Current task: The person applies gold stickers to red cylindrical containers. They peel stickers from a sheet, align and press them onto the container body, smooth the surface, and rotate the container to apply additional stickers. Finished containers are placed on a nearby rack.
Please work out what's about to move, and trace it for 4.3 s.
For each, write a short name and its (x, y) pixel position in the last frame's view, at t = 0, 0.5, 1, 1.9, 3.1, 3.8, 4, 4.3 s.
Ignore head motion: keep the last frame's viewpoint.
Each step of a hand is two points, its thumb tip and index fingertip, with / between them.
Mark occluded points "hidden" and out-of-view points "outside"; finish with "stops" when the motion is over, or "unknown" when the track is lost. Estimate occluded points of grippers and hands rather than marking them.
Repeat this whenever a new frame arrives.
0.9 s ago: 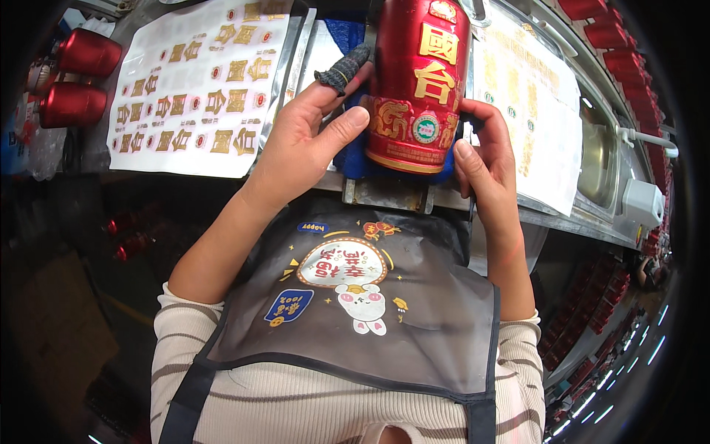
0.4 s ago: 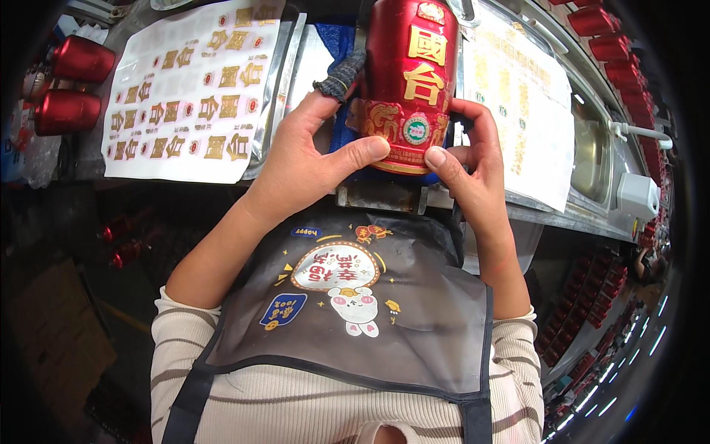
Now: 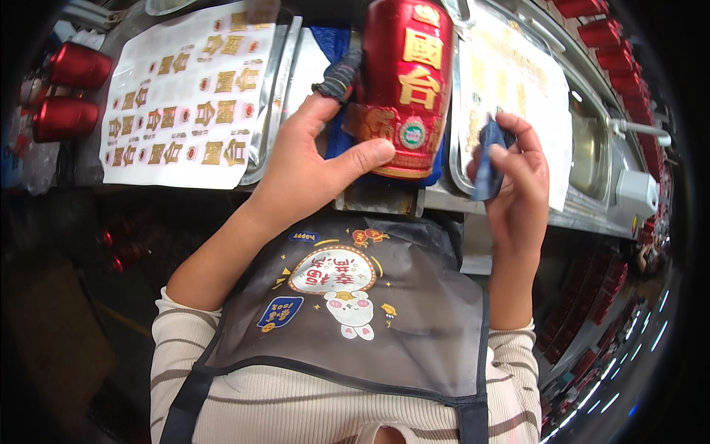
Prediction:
blue plastic scraper: (488, 159) (459, 154) (475, 147) (415, 231) (462, 162) (410, 155) (431, 180) (441, 196)
left hand: (388, 147)/(368, 88) (396, 173)/(381, 115) (396, 196)/(374, 168) (408, 175)/(381, 80) (401, 125)/(382, 86) (329, 92)/(355, 84) (356, 142)/(364, 80) (382, 183)/(419, 104)
right hand: (496, 134)/(491, 114) (458, 143)/(473, 126) (463, 139)/(489, 121) (410, 217)/(407, 155) (444, 160)/(467, 138) (406, 194)/(378, 178) (439, 203)/(424, 181) (443, 188)/(454, 171)

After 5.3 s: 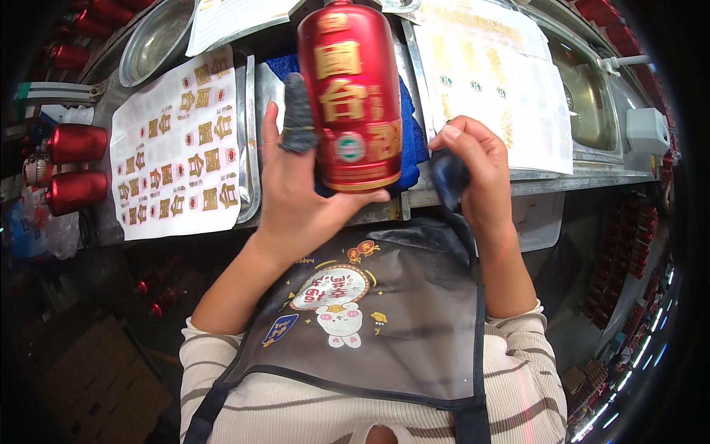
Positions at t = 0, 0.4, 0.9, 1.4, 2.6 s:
blue plastic scraper: (448, 178) (422, 133) (419, 137) (426, 149) (412, 155)
left hand: (383, 196)/(338, 97) (354, 136)/(321, 90) (368, 143)/(328, 109) (373, 149)/(327, 102) (363, 181)/(307, 100)
right hand: (442, 135)/(432, 131) (394, 126)/(401, 124) (388, 141)/(402, 121) (396, 130)/(403, 116) (413, 143)/(431, 128)

